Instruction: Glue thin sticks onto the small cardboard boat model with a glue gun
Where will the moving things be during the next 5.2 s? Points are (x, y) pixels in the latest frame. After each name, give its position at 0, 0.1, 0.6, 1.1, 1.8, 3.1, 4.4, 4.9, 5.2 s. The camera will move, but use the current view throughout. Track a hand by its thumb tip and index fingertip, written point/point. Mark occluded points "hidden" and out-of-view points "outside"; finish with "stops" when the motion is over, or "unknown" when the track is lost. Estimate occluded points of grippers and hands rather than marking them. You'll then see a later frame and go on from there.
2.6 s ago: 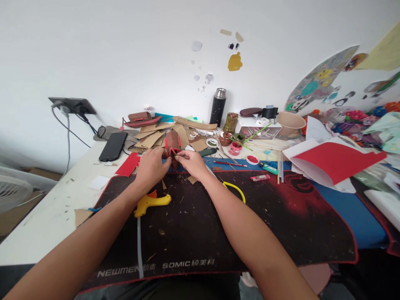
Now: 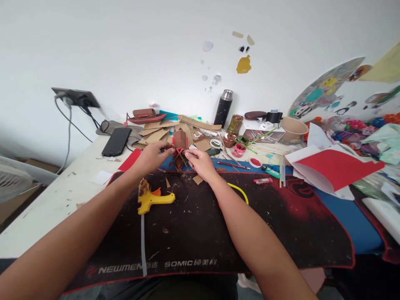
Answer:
right hand: (184, 152)/(182, 154) (184, 152)/(181, 154) (180, 149)/(180, 153) (182, 150)/(181, 155) (182, 159)/(181, 161) (182, 161)/(181, 163) (183, 158)/(182, 161) (156, 215)/(160, 191) (148, 215)/(156, 192)

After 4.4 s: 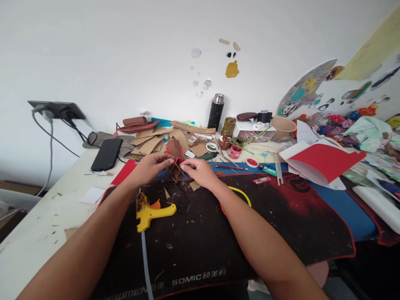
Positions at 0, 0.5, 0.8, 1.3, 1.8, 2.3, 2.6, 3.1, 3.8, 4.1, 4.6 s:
yellow hot glue gun: (149, 213) (149, 213) (148, 214) (155, 224) (169, 224) (206, 179) (203, 169) (200, 170) (198, 168) stops
right hand: (181, 165)/(180, 168) (158, 231)/(160, 204) (149, 231)/(155, 205) (160, 237)/(159, 220) (173, 243)/(165, 223) (201, 178)/(200, 198) (197, 169)/(201, 194) (195, 172)/(204, 192) (194, 169)/(201, 186) (194, 169)/(202, 187) (194, 167)/(193, 184)

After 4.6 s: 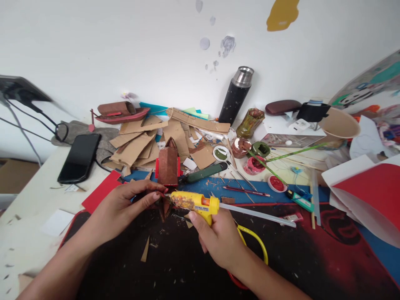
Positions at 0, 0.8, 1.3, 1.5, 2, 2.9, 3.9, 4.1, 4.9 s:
yellow hot glue gun: (197, 205) (197, 206) (198, 206) (198, 207) (206, 216) (174, 258) (166, 260) (165, 253) (165, 243)
small brown and red cardboard boat model: (168, 169) (168, 169) (168, 170) (168, 170) (167, 172) (161, 181) (158, 183) (158, 181) (159, 179)
left hand: (160, 194)/(163, 190) (160, 194)/(163, 192) (161, 194)/(164, 192) (161, 194)/(164, 191) (163, 194)/(167, 191) (162, 202)/(168, 197) (160, 203)/(166, 199) (160, 202)/(167, 199) (161, 200)/(169, 196)
right hand: (189, 211)/(187, 230) (189, 213)/(191, 230) (190, 212)/(192, 230) (190, 213)/(191, 231) (195, 226)/(199, 244) (170, 285)/(183, 293) (170, 285)/(161, 259) (169, 274)/(162, 250) (163, 265)/(165, 243)

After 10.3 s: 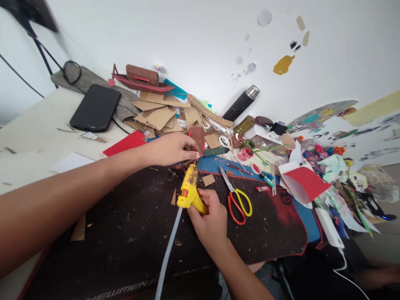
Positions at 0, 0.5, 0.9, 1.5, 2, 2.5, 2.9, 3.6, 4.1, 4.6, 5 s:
yellow hot glue gun: (190, 190) (190, 196) (186, 199) (176, 215) (175, 213) (194, 197) (189, 204) (186, 200) (186, 193) stops
right hand: (191, 204)/(196, 193) (189, 209)/(192, 192) (186, 214)/(187, 192) (175, 234)/(171, 219) (168, 240)/(176, 226) (193, 212)/(183, 212) (199, 213)/(175, 217) (186, 215)/(185, 199) (187, 206)/(188, 191) (188, 205)/(188, 191) (189, 203)/(190, 191)

